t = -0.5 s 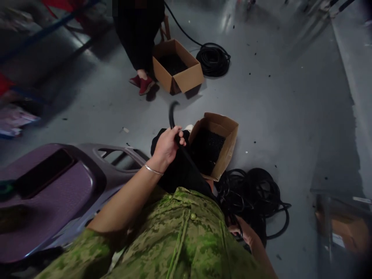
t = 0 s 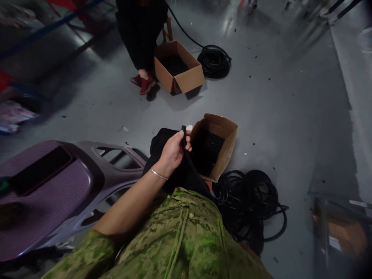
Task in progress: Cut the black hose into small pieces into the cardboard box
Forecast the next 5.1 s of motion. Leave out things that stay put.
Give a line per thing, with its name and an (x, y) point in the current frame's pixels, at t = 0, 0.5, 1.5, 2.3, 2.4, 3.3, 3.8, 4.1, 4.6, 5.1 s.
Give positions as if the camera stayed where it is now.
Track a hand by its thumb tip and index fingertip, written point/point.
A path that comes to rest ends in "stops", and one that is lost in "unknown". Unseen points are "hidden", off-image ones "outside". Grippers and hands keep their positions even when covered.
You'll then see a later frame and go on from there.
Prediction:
black hose: (188, 157) (202, 160) (195, 159) (196, 162) (197, 162) (203, 166) stops
scissors: (233, 207) (237, 194) (207, 172) (205, 173) (205, 174) (210, 174) stops
left hand: (188, 130)/(192, 133) (206, 155)/(205, 160) (199, 154)/(198, 157) (201, 157)/(198, 160) (202, 157)/(198, 160) (208, 162)/(204, 162) (206, 160)/(203, 160) stops

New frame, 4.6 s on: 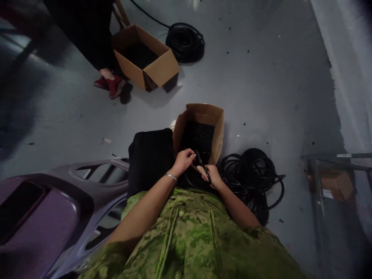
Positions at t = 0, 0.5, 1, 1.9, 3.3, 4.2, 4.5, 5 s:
right hand: (197, 166)/(201, 175) (197, 167)/(203, 175) (200, 166)/(201, 168) (199, 166)/(200, 168) (200, 166)/(198, 166) (198, 168)/(201, 174) stops

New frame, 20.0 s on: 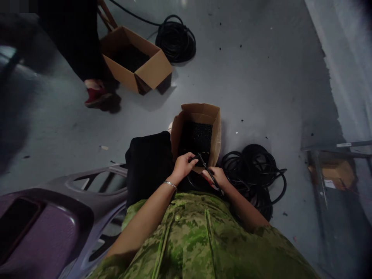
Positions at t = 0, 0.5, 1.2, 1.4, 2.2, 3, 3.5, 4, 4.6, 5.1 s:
right hand: (201, 170)/(206, 177) (201, 169)/(203, 176) (202, 170)/(204, 174) (201, 169)/(202, 172) (201, 169)/(203, 172) (202, 172)/(205, 175) (202, 169)/(203, 172) (201, 167)/(202, 170) (204, 171)/(211, 176) (203, 170)/(208, 174)

